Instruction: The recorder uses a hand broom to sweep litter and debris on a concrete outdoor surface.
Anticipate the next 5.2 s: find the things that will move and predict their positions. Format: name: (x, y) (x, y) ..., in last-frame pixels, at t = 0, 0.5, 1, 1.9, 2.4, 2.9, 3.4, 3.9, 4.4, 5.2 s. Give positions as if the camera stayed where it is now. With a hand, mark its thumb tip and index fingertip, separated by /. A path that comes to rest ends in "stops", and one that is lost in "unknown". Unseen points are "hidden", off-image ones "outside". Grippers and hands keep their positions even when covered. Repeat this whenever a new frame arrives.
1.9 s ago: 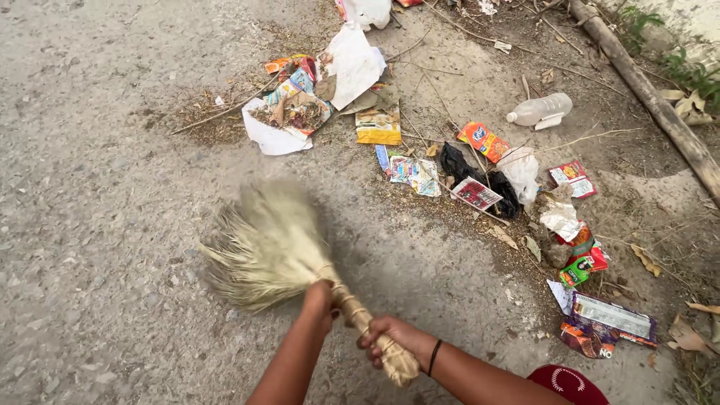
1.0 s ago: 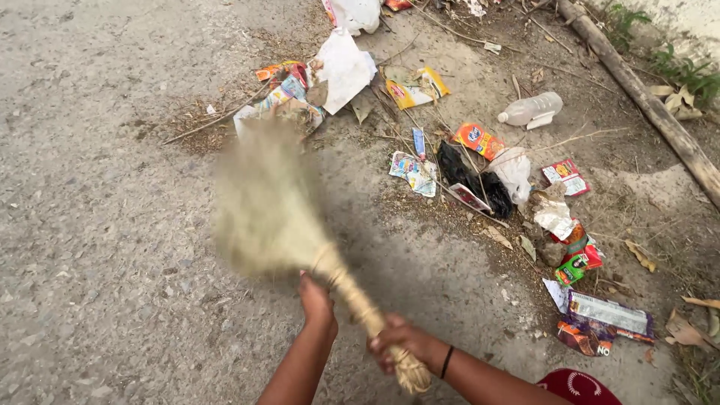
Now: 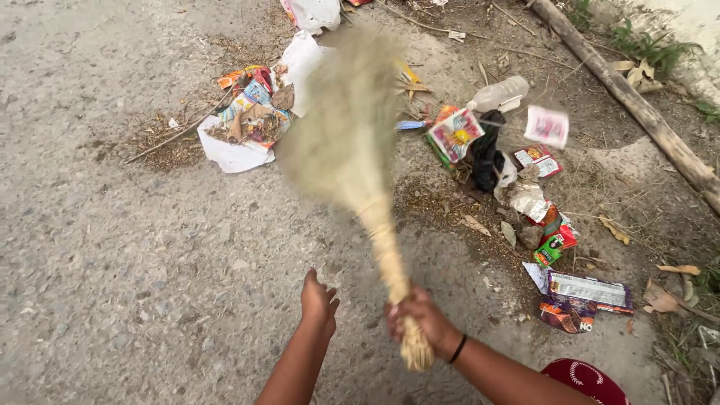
straw hand broom: (360, 174) (434, 189) (296, 219) (306, 196) (321, 236) (365, 161) (312, 240) (343, 151) (337, 299) (528, 204)
black plastic bag: (486, 152) (490, 141) (511, 166) stops
orange detergent packet: (448, 115) (463, 128) stops
white and blue printed wrapper: (456, 134) (465, 145) (477, 158) stops
left hand: (311, 271)/(314, 278) (309, 269)/(310, 278) (308, 271)/(312, 278) (305, 275)/(307, 277) (304, 284)/(305, 284) (302, 282)/(304, 284) (299, 281)/(300, 286) (303, 281)/(304, 282) (360, 297)/(369, 311) (395, 295)/(399, 296)
right hand: (398, 308)/(398, 276) (436, 251)/(435, 254) (367, 316)/(356, 300) (354, 312)/(346, 286) (374, 288)/(369, 282) (372, 281)/(377, 253) (372, 295)/(374, 272) (384, 270)/(399, 236) (439, 370)/(416, 325) (557, 327)/(564, 295)

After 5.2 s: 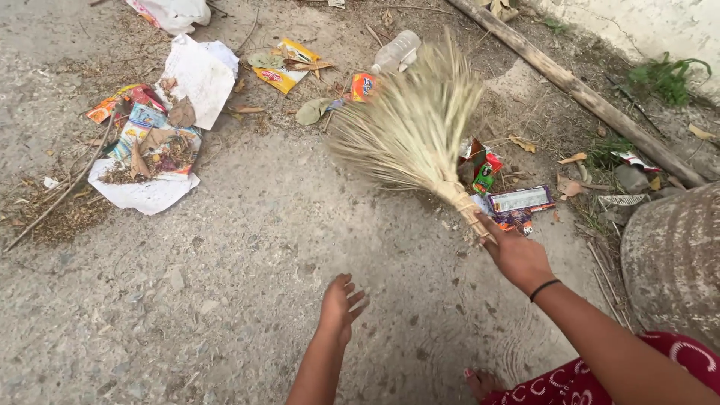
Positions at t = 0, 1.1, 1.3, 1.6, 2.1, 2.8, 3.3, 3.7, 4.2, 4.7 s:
straw hand broom: (425, 146) (438, 239) (459, 204) (555, 186) (507, 200) (494, 235) (461, 103) (492, 252) (451, 127) (457, 216)
black plastic bag: (389, 125) (389, 125) (389, 125) (389, 125) (389, 125) (389, 125) (460, 51) (448, 47) stops
purple Bourbon biscuit wrapper: (518, 206) (518, 206) (518, 206) (518, 206) (524, 154) (528, 118) (509, 77) (502, 87) stops
red snack wrapper: (488, 170) (488, 170) (488, 170) (488, 170) (484, 152) (478, 126) (475, 108) (471, 92) stops
crumpled white plastic bag: hidden (428, 118) (428, 118) (428, 118) (428, 118) (428, 118) (408, 98) (417, 91) stops
left hand: (345, 277)/(349, 275) (393, 274)/(392, 272) (413, 269)/(411, 264) (445, 269)/(443, 264) (420, 268)/(418, 265) (416, 269)/(410, 269) (400, 265)/(401, 264) (405, 266)/(403, 264) (395, 260)/(389, 259) (392, 264)/(385, 263)
right hand: (483, 242)/(479, 213) (530, 313)/(519, 282) (532, 303)/(542, 271) (544, 285)/(558, 280) (466, 236)/(468, 232) (445, 302)/(456, 288) (449, 189)/(457, 166) (449, 329)/(471, 314) (443, 229)/(450, 204) (414, 291)/(422, 277)

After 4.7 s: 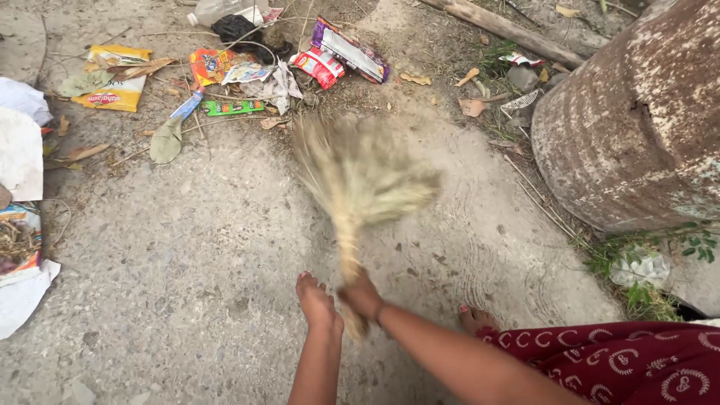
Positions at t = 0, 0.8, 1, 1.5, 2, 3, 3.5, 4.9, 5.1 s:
straw hand broom: (358, 197) (340, 178) (276, 124) (447, 141) (349, 79) (424, 66) (518, 94) (504, 123) (442, 132)
purple Bourbon biscuit wrapper: (351, 51) (351, 51) (351, 51) (351, 51) (339, 9) (357, 5) stops
left hand: (307, 276)/(303, 274) (294, 278)/(289, 276) (292, 277)/(291, 275) (305, 267)/(305, 263) (287, 253)/(287, 249) (389, 125)/(379, 126) (423, 150)/(418, 153) (416, 168)/(411, 174) (414, 167)/(409, 173)
right hand: (341, 291)/(346, 273) (324, 258)/(324, 255) (318, 203)/(314, 198) (442, 227)/(452, 209) (399, 150)/(392, 142) (436, 151)/(438, 138) (493, 174)/(499, 166) (469, 183)/(475, 181) (453, 191)/(451, 191)

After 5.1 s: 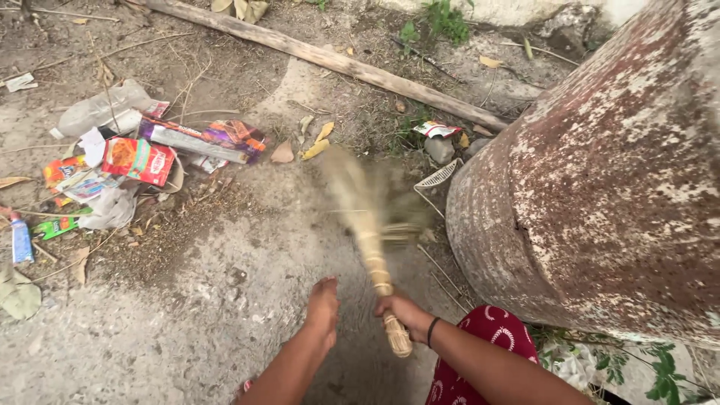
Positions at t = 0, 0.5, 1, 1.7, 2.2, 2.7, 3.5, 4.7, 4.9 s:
straw hand broom: (368, 231) (410, 198) (316, 199) (329, 205) (367, 204) (440, 147) (427, 128) (417, 161) (344, 171)
left hand: (333, 280)/(333, 279) (330, 278)/(324, 277) (329, 275)/(323, 275) (331, 264)/(325, 262) (336, 248)/(333, 247) (344, 222)/(348, 220) (342, 224)/(345, 223) (340, 225)/(343, 220) (312, 216)/(314, 214)
right hand: (379, 308)/(380, 303) (389, 295)/(401, 270) (367, 313)/(364, 281) (373, 297)/(369, 272) (384, 283)/(388, 264) (435, 199)/(440, 196) (452, 179)/(451, 169) (393, 230)/(394, 231) (326, 231)/(331, 231)

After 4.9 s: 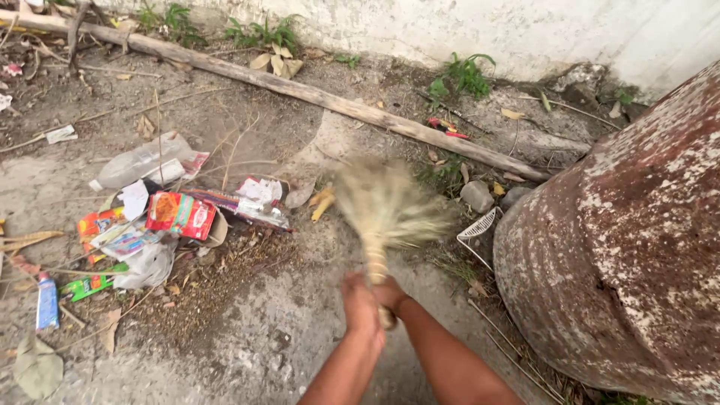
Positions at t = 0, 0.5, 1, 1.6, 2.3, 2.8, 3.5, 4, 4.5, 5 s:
straw hand broom: (380, 223) (345, 182) (328, 224) (401, 159) (474, 133) (438, 90) (377, 114) (393, 78) (273, 200) (309, 154)
clear plastic bottle: (141, 162) (141, 162) (141, 162) (141, 162) (141, 162) (141, 162) (141, 162) (141, 162) (141, 162) (126, 156)
purple Bourbon biscuit wrapper: (242, 207) (225, 229) (248, 249) (248, 249) (248, 249) (248, 249) (248, 249) (248, 249) (222, 283) (256, 312)
red snack wrapper: (181, 215) (157, 222) (155, 240) stops
small red and white wrapper: (447, 128) (447, 128) (447, 128) (447, 128) (447, 128) (398, 87) (340, 73) (249, 56) stops
left hand: (360, 276)/(359, 273) (338, 262)/(329, 257) (324, 245)/(321, 236) (329, 235)/(333, 232) (346, 182)/(351, 186) (348, 178)/(354, 182) (306, 212)/(312, 215) (303, 213)/(308, 214) (255, 259)/(254, 253) (278, 250)/(279, 248)
right hand: (364, 286)/(368, 286) (381, 300)/(384, 267) (372, 305)/(370, 284) (472, 222)/(469, 204) (464, 172)/(472, 170) (482, 159)/(480, 151) (412, 161)/(415, 156) (407, 144)/(408, 140) (307, 246)/(307, 246) (362, 213)/(360, 215)

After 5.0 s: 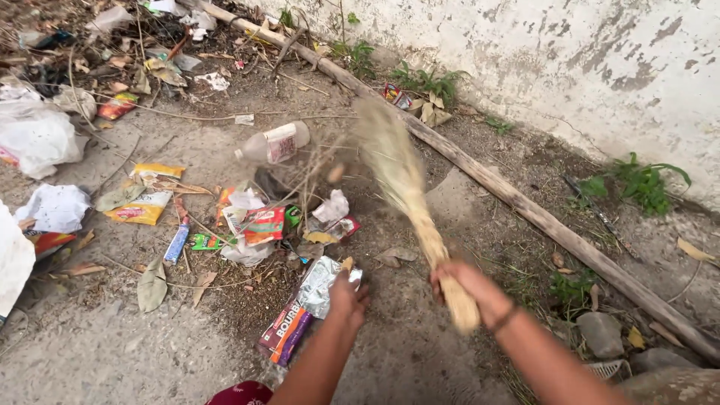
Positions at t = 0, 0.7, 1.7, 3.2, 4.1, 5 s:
straw hand broom: (407, 194) (332, 201) (349, 262) (346, 260) (286, 239) (281, 142)
left hand: (345, 269)/(348, 269) (332, 277)/(346, 283) (343, 288)/(357, 292) (325, 294)/(331, 293) (203, 282)/(169, 320) (214, 348)/(223, 355)
right hand: (434, 273)/(432, 274) (366, 322)/(360, 307) (360, 361)/(355, 337) (361, 357)/(360, 339) (421, 295)/(414, 269) (363, 232)/(372, 208)

